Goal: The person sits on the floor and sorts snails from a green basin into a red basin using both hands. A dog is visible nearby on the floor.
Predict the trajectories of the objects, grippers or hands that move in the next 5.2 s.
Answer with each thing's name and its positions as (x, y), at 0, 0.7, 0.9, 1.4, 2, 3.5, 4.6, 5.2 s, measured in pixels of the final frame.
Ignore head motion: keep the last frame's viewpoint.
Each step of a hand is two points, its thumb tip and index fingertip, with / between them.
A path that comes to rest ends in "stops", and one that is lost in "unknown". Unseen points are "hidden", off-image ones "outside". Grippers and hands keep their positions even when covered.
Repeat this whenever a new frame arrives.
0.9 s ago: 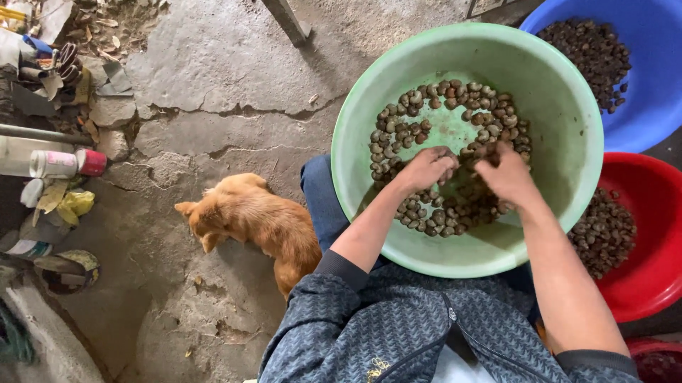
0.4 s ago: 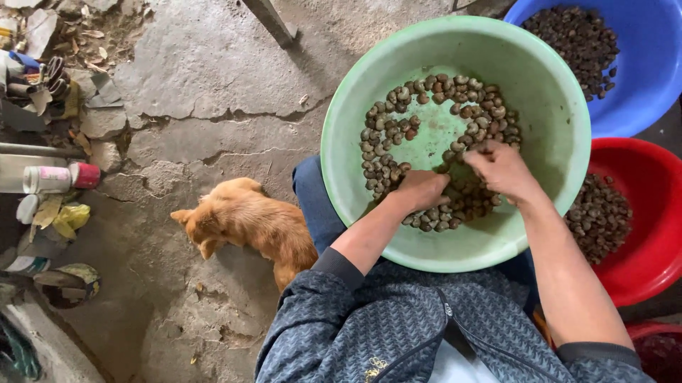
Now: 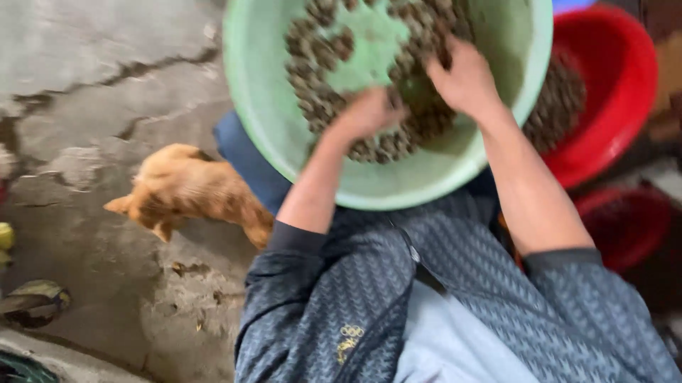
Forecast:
handful of snails: hidden hidden hidden (426, 61) (412, 51) (461, 55) (475, 49) (421, 72)
left hand: (399, 113)/(390, 114) (385, 71)/(377, 61) (384, 80)/(377, 66) (356, 46)/(369, 39) (374, 49)/(379, 46) (399, 66)/(399, 41) (412, 58)/(418, 25) (382, 52)/(380, 46)
right hand: (430, 58)/(434, 41) (413, 93)/(412, 78) (407, 104)/(421, 80) (418, 30)/(413, 34) (409, 55)/(413, 44) (454, 12)/(450, 25) outside/(471, 20) (433, 37)/(436, 45)

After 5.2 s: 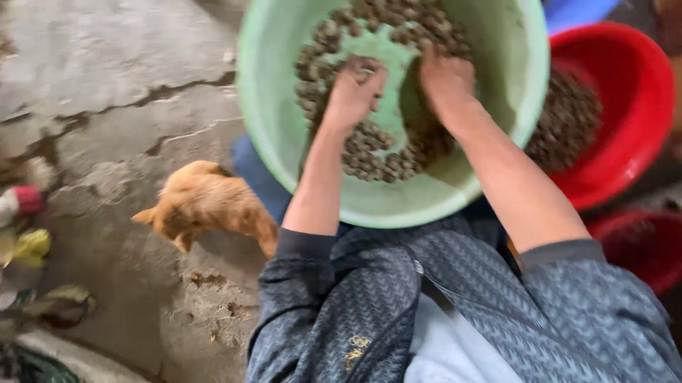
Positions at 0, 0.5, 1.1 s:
handful of snails: (417, 94) (378, 111) (381, 119)
left hand: (382, 75)/(380, 69) (359, 73)/(358, 65) (407, 128)/(405, 107)
right hand: (432, 59)/(436, 66) (386, 79)/(371, 95) (389, 78)/(364, 97)

